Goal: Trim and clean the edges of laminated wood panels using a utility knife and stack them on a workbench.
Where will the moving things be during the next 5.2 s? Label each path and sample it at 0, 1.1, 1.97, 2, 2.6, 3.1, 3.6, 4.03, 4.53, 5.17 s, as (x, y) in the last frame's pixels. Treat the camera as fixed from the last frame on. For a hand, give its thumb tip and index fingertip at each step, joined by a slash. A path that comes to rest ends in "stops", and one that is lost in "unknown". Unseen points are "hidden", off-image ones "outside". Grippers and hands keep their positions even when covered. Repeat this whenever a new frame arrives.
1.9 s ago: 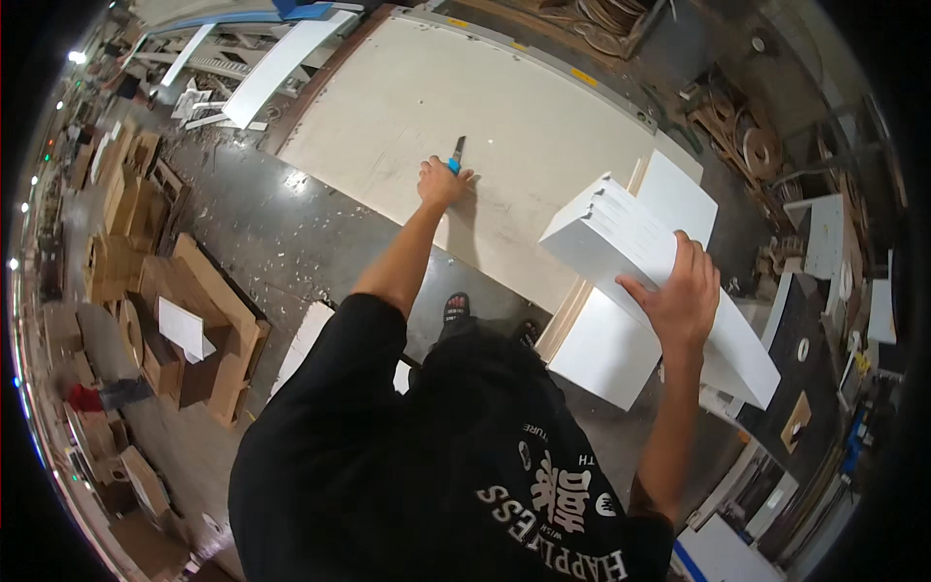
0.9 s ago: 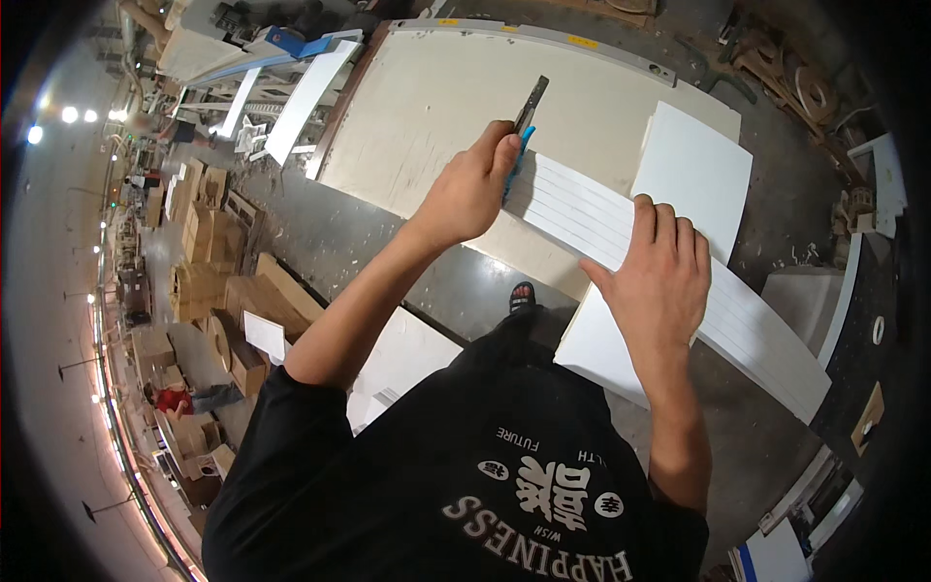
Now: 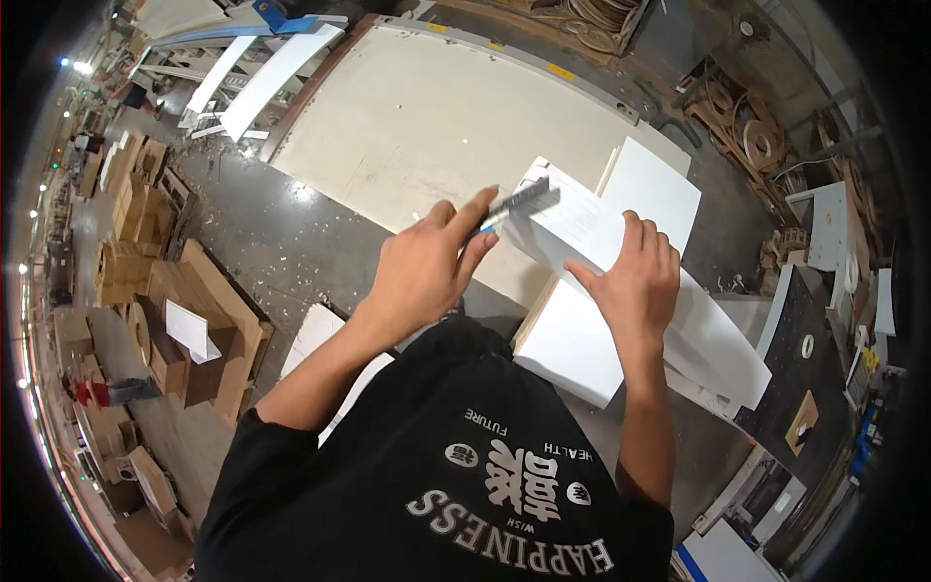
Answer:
blue utility knife: (498, 217) (491, 123) (514, 153) (522, 155) (489, 236) (485, 277) (454, 190) stops
stack of long white laminated panels: (643, 284) (636, 282) (633, 283) (634, 284) (630, 272) (625, 270) (639, 285) (639, 301) (605, 293) (611, 331)
left hand: (485, 231)/(488, 187) (490, 141)/(491, 120) (518, 159)/(537, 129) (519, 161)/(542, 131) (468, 219)/(510, 221) (463, 240)/(496, 273) (506, 247)/(529, 194) (480, 237)/(485, 218) (447, 227)/(442, 197) (476, 200)/(470, 232)
right hand: (583, 265)/(628, 219) (584, 267)/(628, 219) (586, 271)/(631, 222) (586, 271)/(631, 223) (591, 274)/(641, 222) (592, 272)/(639, 223) (571, 262)/(624, 213) (704, 390)/(760, 378) (695, 394)/(689, 382) (727, 383)/(702, 395)

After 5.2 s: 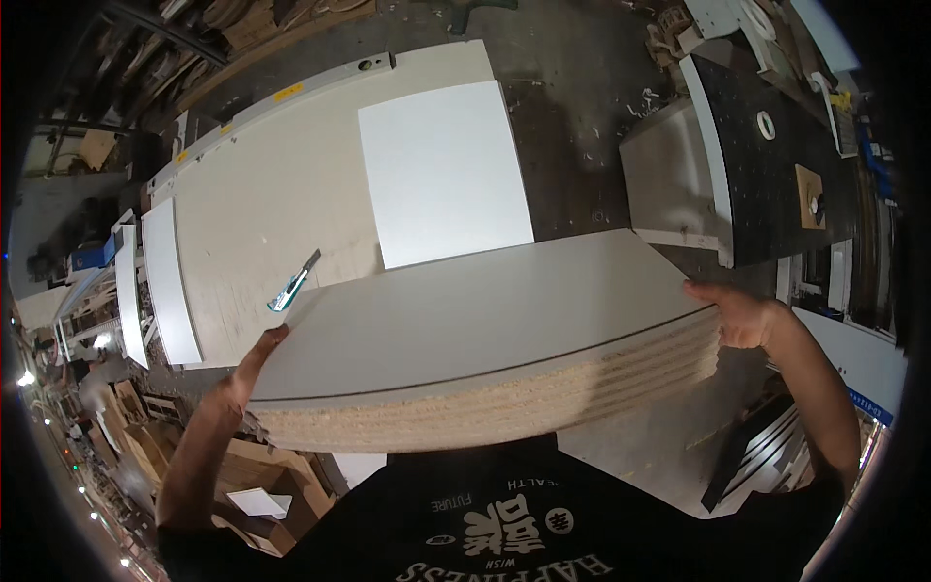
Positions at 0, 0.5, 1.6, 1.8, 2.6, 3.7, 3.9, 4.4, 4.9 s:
blue utility knife: (294, 282) (294, 282) (294, 282) (294, 282) (294, 282) (294, 282) (305, 268) (257, 309) (219, 288)
stack of long white laminated panels: (487, 349) (469, 307) (432, 248) (423, 258) (444, 248) (405, 294) (411, 295) (416, 290) (417, 280)
left hand: (280, 330)/(310, 343) (249, 313)/(281, 301) (214, 360)/(239, 258) (237, 370)/(235, 267) (218, 308)/(246, 236) (240, 264)/(255, 239) (303, 272)/(284, 258) (254, 329)/(261, 315) (185, 288)/(210, 253)
right hand: (686, 285)/(665, 306) (697, 238)/(665, 234) (752, 241)/(727, 204) (738, 249)/(727, 202) (728, 221)/(746, 200) (332, 311)/(312, 237) (327, 312)/(310, 238) (330, 308)/(314, 230) (326, 309)/(308, 236)

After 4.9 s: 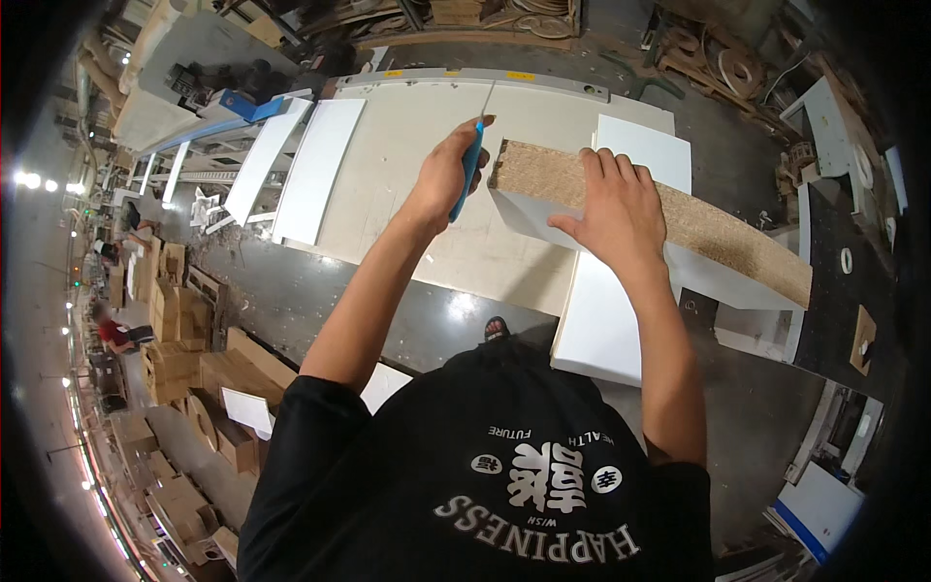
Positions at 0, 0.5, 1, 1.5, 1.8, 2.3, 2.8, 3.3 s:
blue utility knife: (471, 157) (465, 147) (499, 116) (489, 126) (482, 209) (469, 204) (475, 184) (473, 176)
left hand: (463, 131)/(489, 128) (465, 121)/(481, 125) (505, 119)/(493, 123) (496, 137)/(484, 138) (488, 220)/(478, 179) (469, 220)/(471, 184) (478, 195)/(480, 165) (479, 187)/(483, 155)

